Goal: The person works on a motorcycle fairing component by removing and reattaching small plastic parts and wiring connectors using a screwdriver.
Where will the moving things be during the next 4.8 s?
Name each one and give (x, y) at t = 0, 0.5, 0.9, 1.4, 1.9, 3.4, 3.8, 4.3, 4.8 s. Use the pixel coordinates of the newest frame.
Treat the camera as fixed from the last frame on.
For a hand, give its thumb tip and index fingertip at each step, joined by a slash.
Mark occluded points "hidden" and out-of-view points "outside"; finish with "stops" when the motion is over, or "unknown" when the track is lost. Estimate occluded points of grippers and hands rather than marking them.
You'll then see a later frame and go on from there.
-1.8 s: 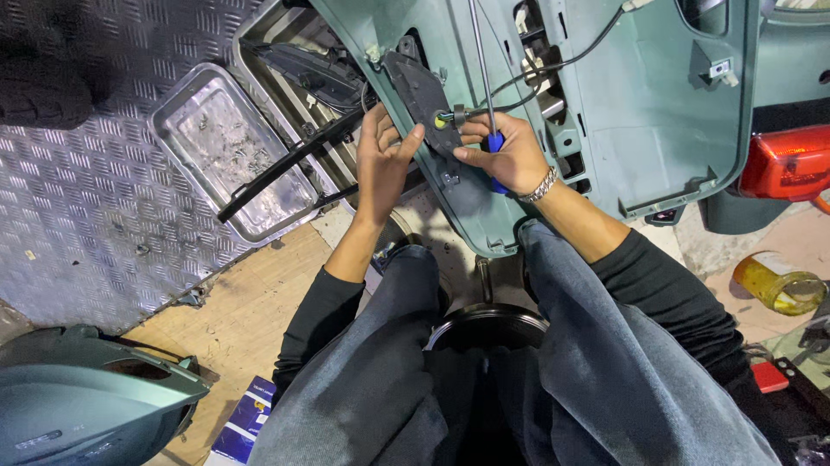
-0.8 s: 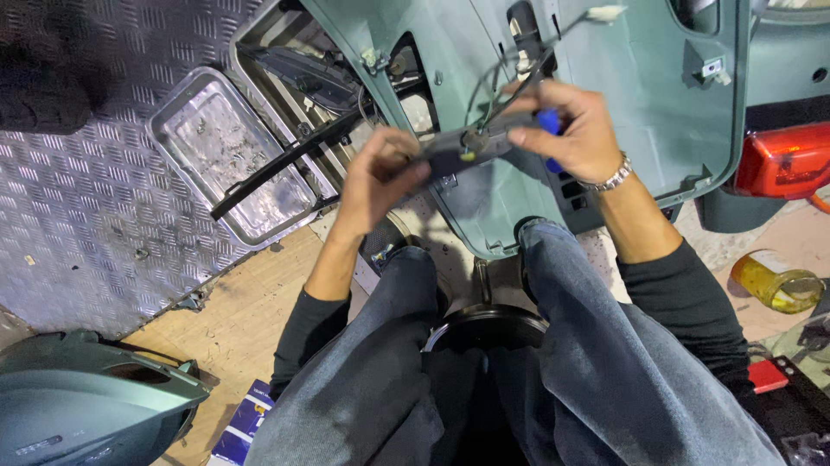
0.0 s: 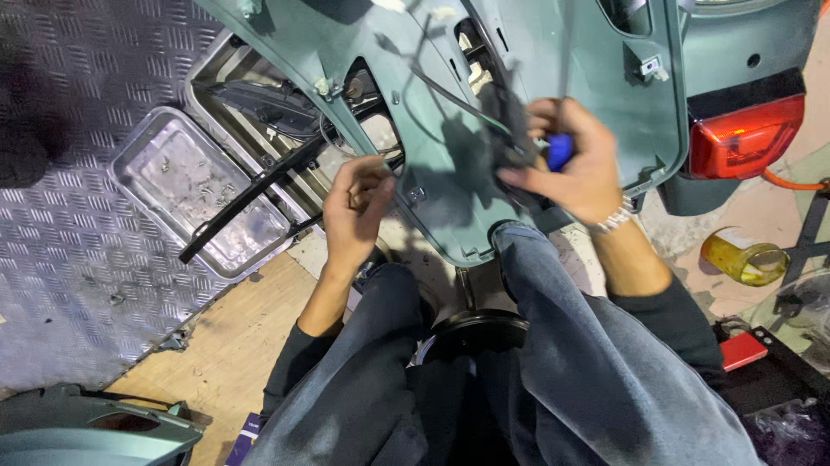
blue-handled screwdriver: (562, 129) (635, 105) (697, 178) (647, 161) (611, 176) (443, 130) (441, 128) (448, 127) (555, 142)
dark lamp housing with yellow socket: (510, 136) (598, 130) (594, 136) stops
black triangular lamp housing with cable: (270, 107) (270, 107) (267, 109) (161, 133) (254, 215) (392, 118) (387, 118) (390, 120) (510, 100)
left hand: (394, 182)/(384, 162) (322, 208)/(320, 202) (264, 133)/(264, 150) (181, 165)/(187, 167) (212, 250)/(212, 246) (368, 155)/(360, 141) (355, 142)/(351, 132) (356, 142)/(355, 134) (371, 193)/(372, 184)
right hand: (501, 175)/(524, 113) (596, 139)/(636, 122) (663, 141)/(675, 162) (603, 151)/(611, 181) (582, 167)/(526, 160) (406, 156)/(411, 129) (408, 152)/(410, 119) (420, 152)/(420, 119) (515, 151)/(523, 131)

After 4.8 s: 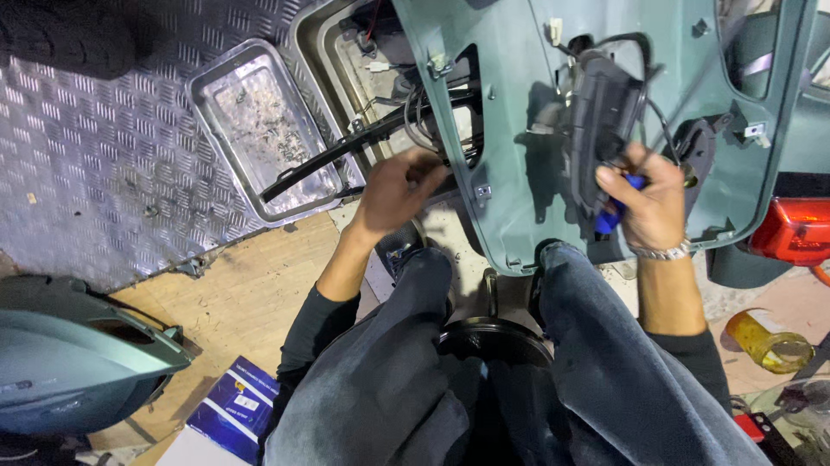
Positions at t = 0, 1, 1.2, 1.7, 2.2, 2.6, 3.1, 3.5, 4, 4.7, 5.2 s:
blue-handled screwdriver: (635, 175) (569, 187) (568, 185) (560, 179) (558, 187) (572, 195) (677, 164) (676, 280) (616, 154) (521, 124) (522, 114)
black triangular lamp housing with cable: (600, 123) (353, 108) (366, 104) stops
black triangular lamp housing with cable: hidden hidden hidden hidden (270, 28) (247, 14) (627, 146) (786, 204) (577, 112) (475, 111) (468, 110)
small black switch with red wire: hidden hidden hidden hidden hidden (544, 131) (544, 131) (545, 127) (378, 144) hidden hidden
left hand: (449, 176)/(450, 167) (331, 110)/(347, 89) (345, 55)/(336, 48) (343, 37)/(334, 39) (236, 131)/(226, 135) (228, 177)/(228, 182) (562, 241)/(554, 234) (513, 143)/(557, 124) (393, 150)/(387, 108) (434, 125)/(416, 82) (446, 127)/(389, 80)
right hand: (592, 173)/(604, 156) (528, 211)/(521, 189) (527, 211)/(521, 192) (520, 213)/(514, 192) (516, 212)/(510, 203) (540, 199)/(526, 235) (605, 185)/(616, 167) (742, 285)/(747, 196) (560, 182)/(599, 117) (486, 154)/(501, 120) (478, 141)/(513, 94)

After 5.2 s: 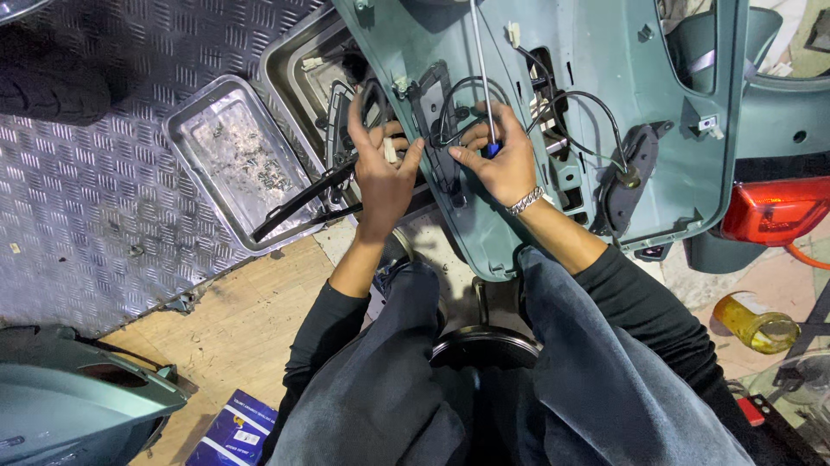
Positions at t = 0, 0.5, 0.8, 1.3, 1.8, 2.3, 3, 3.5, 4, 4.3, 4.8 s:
blue-handled screwdriver: (490, 123) (506, 115) (498, 109) (496, 108) (495, 108) (492, 104) (511, 102) (525, 199) (482, 223) (484, 219) (461, 231)
black triangular lamp housing with cable: (437, 123) (433, 121) (435, 121) (435, 122) (433, 120) (434, 120) (435, 124) (426, 141) (414, 149) stops
left hand: (417, 142)/(357, 101) (431, 159)/(417, 148) (433, 154)/(413, 166) (433, 153)/(408, 156) (433, 149)/(405, 134) (434, 151)/(405, 139) (434, 148)/(409, 163) (432, 162)/(420, 150) (259, 205)/(261, 203) (230, 185)/(232, 175) (246, 173)/(240, 171)
right hand: (450, 152)/(479, 105) (485, 124)/(483, 107) (468, 112)/(470, 104) (463, 115)/(473, 119) (464, 112)/(470, 116) (461, 112)/(468, 113) (489, 117)/(493, 94) (535, 246)/(523, 194) (495, 261)/(500, 233) (500, 264)/(505, 230) (487, 275)/(484, 240)

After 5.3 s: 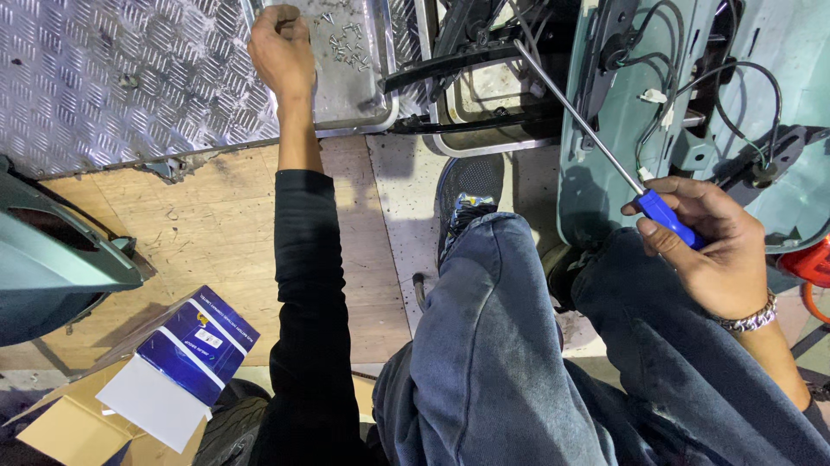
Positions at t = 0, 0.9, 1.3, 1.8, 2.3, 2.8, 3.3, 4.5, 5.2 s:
blue-handled screwdriver: (625, 175) (625, 178) (617, 184) (609, 191) (599, 211) (602, 213) (738, 188) (693, 151) (693, 148)
black triangular lamp housing with cable: (607, 54) (607, 54) (607, 54) (607, 54) (607, 54) (607, 54) (607, 54) (607, 54) (654, 17)
small metal screw: hidden hidden hidden hidden (450, 108) (455, 116) (612, 31) hidden hidden
left hand: (301, 22)/(300, 16) (349, 62)/(348, 61) (351, 61)/(347, 54) (357, 84)/(349, 73) (437, 109)/(438, 107) (456, 117)/(460, 121) (593, 44)/(608, 32) (639, 36)/(671, 15) (608, 43)/(626, 40)
right hand: (638, 231)/(650, 191) (640, 233)/(650, 194) (634, 234)/(640, 198) (630, 237)/(633, 202) (627, 251)/(624, 216) (638, 243)/(631, 229) (768, 235)/(807, 234) (664, 199)/(687, 171) (699, 129)/(685, 115)

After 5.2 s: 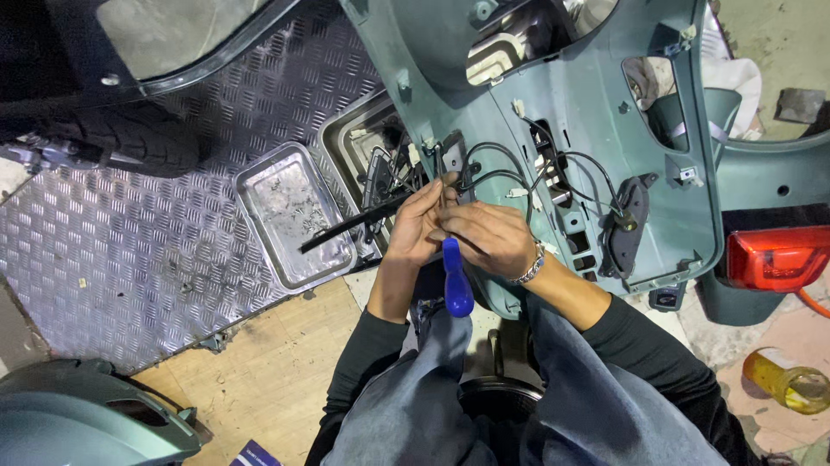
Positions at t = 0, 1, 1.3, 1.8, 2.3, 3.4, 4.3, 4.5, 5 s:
blue-handled screwdriver: (450, 243) (455, 236) (454, 234) (457, 233) (461, 228) (453, 235) (453, 233) (454, 233) (451, 244)
left hand: (439, 183)/(456, 175) (426, 202)/(426, 189) (485, 302)/(483, 287) (507, 312)/(502, 286) (514, 319)/(487, 299) (502, 307)/(471, 303) (507, 293)/(476, 300) (509, 304)/(465, 301) (498, 312)/(480, 298)
right hand: (443, 233)/(438, 227) (460, 231)/(442, 220) (456, 232)/(439, 219) (457, 225)/(441, 215) (450, 226)/(444, 215) (443, 229)/(438, 223) (445, 226)/(438, 220) (444, 228)/(437, 223) (446, 236)/(436, 219)

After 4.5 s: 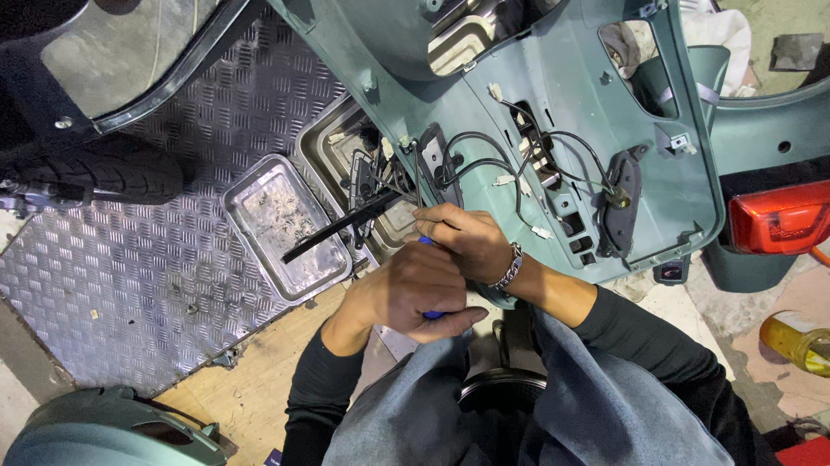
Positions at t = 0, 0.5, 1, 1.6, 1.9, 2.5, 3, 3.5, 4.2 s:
blue-handled screwdriver: (424, 241) (423, 252) (435, 238) (559, 183) (548, 179) (536, 202) (551, 206) (555, 211) (544, 201)
left hand: (481, 312)/(439, 311) (475, 319)/(457, 305) (285, 291)/(286, 281) (286, 235)/(283, 227) (288, 233)/(285, 230) (380, 284)/(383, 270) (400, 277)/(410, 265) (402, 276)/(411, 265) (433, 246)/(436, 237)
right hand: (417, 234)/(412, 230) (420, 243)/(408, 226) (423, 233)/(417, 227) (549, 180)/(564, 180) (524, 184)/(550, 172) (496, 221)/(523, 210) (504, 225)/(534, 218) (509, 228)/(542, 216) (495, 214)/(514, 204)

